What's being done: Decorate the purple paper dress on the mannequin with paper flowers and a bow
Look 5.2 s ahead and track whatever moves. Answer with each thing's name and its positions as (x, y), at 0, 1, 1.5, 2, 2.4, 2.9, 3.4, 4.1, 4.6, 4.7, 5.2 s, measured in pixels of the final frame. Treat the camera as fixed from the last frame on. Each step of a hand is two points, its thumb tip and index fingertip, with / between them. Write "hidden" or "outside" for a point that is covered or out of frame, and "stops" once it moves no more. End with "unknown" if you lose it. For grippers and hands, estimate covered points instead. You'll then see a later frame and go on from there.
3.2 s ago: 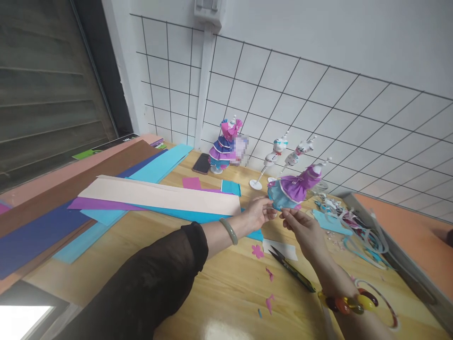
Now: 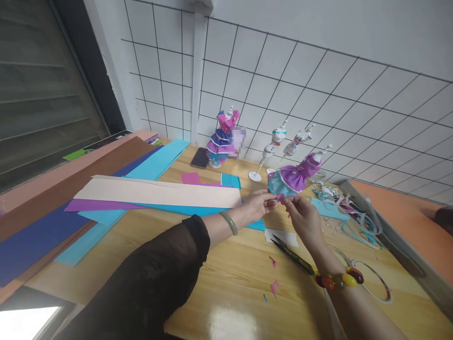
pink paper flower: (282, 198) (280, 197) (281, 198) (281, 197) (281, 198) (280, 197) (289, 198) (305, 216) (302, 216) (302, 217) (300, 212)
left hand: (279, 197)/(274, 195) (277, 195)/(273, 195) (282, 197)/(276, 194) (282, 198)/(275, 195) (276, 193)/(274, 194) (276, 193)/(273, 194) (276, 193)/(273, 193) (312, 221)/(304, 221) (307, 219)/(300, 220) (306, 219)/(299, 220) (302, 217)/(295, 218)
right hand: (284, 199)/(284, 202) (281, 200)/(286, 196) (285, 202)/(284, 207) (282, 202)/(281, 208) (282, 201)/(281, 208) (281, 202)/(281, 207) (290, 201)/(290, 207) (310, 223)/(307, 226) (308, 220)/(304, 222) (309, 220)/(306, 222) (298, 215)/(296, 216)

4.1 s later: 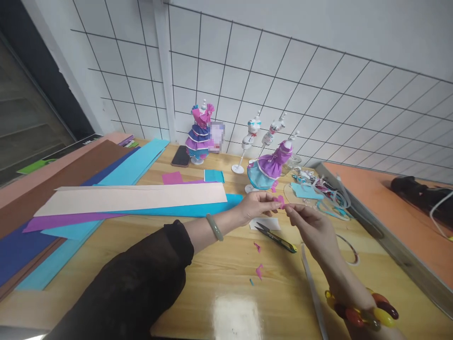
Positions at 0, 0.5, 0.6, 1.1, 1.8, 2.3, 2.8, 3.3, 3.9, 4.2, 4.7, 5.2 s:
pink paper flower: (280, 201) (279, 202) (278, 202) (276, 198) (257, 188) (257, 186) stops
left hand: (286, 205)/(281, 206) (282, 204)/(278, 206) (282, 204)/(277, 206) (279, 202)/(274, 204) (257, 184)/(255, 186) (258, 185)/(253, 185) (256, 185)/(254, 184) (262, 183)/(257, 182) (261, 185)/(255, 181) (257, 185)/(253, 182) (249, 181)/(252, 185) (254, 185)/(253, 186)
right hand: (285, 207)/(283, 210) (284, 205)/(282, 207) (285, 204)/(283, 207) (275, 201)/(275, 202) (261, 190)/(262, 189) (259, 186)/(261, 186) (260, 185)/(265, 186) (274, 198)/(273, 202) (305, 223)/(301, 223) (319, 248)/(313, 246) (340, 278)/(333, 276) (338, 274)/(332, 275)

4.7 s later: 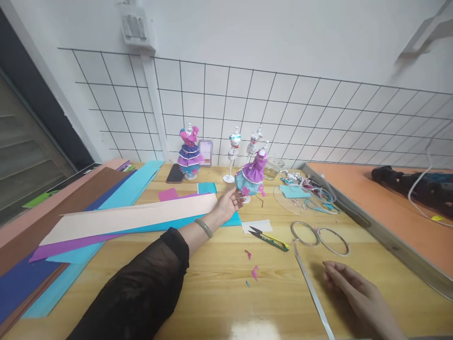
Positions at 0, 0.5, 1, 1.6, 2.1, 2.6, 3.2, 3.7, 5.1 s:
thin white tape roll with loose strip: (304, 233) (304, 233) (304, 233) (304, 232) (303, 237) (297, 246) (288, 235) (287, 231) (281, 225)
left hand: (237, 188)/(241, 192) (241, 191)/(242, 192) (262, 226)/(262, 221) (261, 224)/(265, 223) (289, 257)/(293, 259) (287, 254)/(286, 239) (284, 247)/(282, 231) (281, 249)/(284, 238) (280, 237)/(280, 228)
right hand: (328, 267)/(324, 268) (327, 265)/(325, 268) (327, 265)/(331, 287) (301, 270)/(302, 272) (299, 264)/(298, 261) (278, 278)/(276, 277) (289, 258)/(286, 256) (281, 244)/(281, 246) (274, 255)/(264, 248)

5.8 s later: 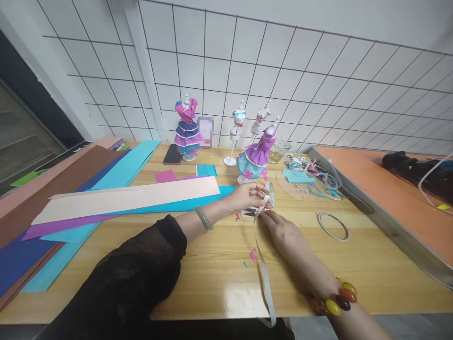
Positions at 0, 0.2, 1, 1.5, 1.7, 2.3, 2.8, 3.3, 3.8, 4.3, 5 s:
thin white tape roll with loose strip: (271, 195) (267, 197) (278, 208) (280, 211) (280, 211) (283, 215) (277, 215) (290, 207) stops
yellow and black thread snips: (261, 215) (269, 226) (290, 217) (288, 222) (288, 222) (290, 220) (290, 227) (298, 218) (282, 211) stops
left hand: (270, 205)/(269, 194) (270, 206)/(269, 196) (275, 221)/(278, 211) (276, 227)/(282, 217) (277, 228)/(282, 218) (277, 229)/(282, 217) (273, 231)/(278, 204) (269, 202)/(266, 197) (266, 197)/(267, 187) (265, 198)/(269, 189) (248, 178)/(246, 177)
right hand: (273, 225)/(259, 214) (279, 233)/(268, 226) (292, 226)/(285, 218) (290, 228)/(282, 225) (289, 227)/(281, 229) (289, 226)/(280, 224) (279, 230)/(274, 225) (300, 222)/(301, 217) (281, 196)/(277, 197) (267, 186)/(269, 195) (253, 181)/(255, 187)

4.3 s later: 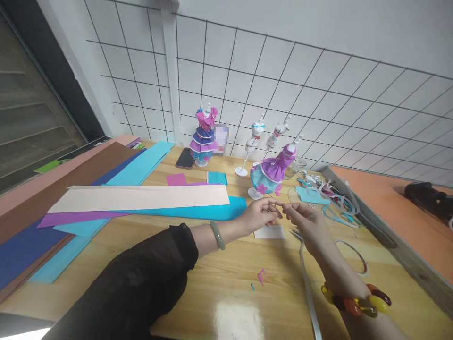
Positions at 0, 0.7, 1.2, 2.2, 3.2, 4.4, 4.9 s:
left hand: (280, 217)/(284, 206) (262, 192)/(259, 191) (261, 189)/(259, 185) (261, 189)/(258, 184) (258, 190)/(257, 185) stops
right hand: (284, 204)/(284, 214) (268, 197)/(269, 203) (264, 192)/(262, 194) (263, 189)/(266, 199) unknown

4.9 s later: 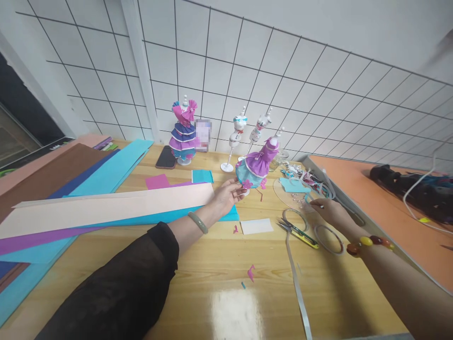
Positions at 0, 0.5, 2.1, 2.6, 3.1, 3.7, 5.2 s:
right hand: (310, 206)/(311, 209) (307, 205)/(307, 208) (302, 184)/(302, 186) (293, 187)/(291, 185) (289, 183)/(288, 180) (292, 183)/(296, 177) (248, 187)/(250, 185)

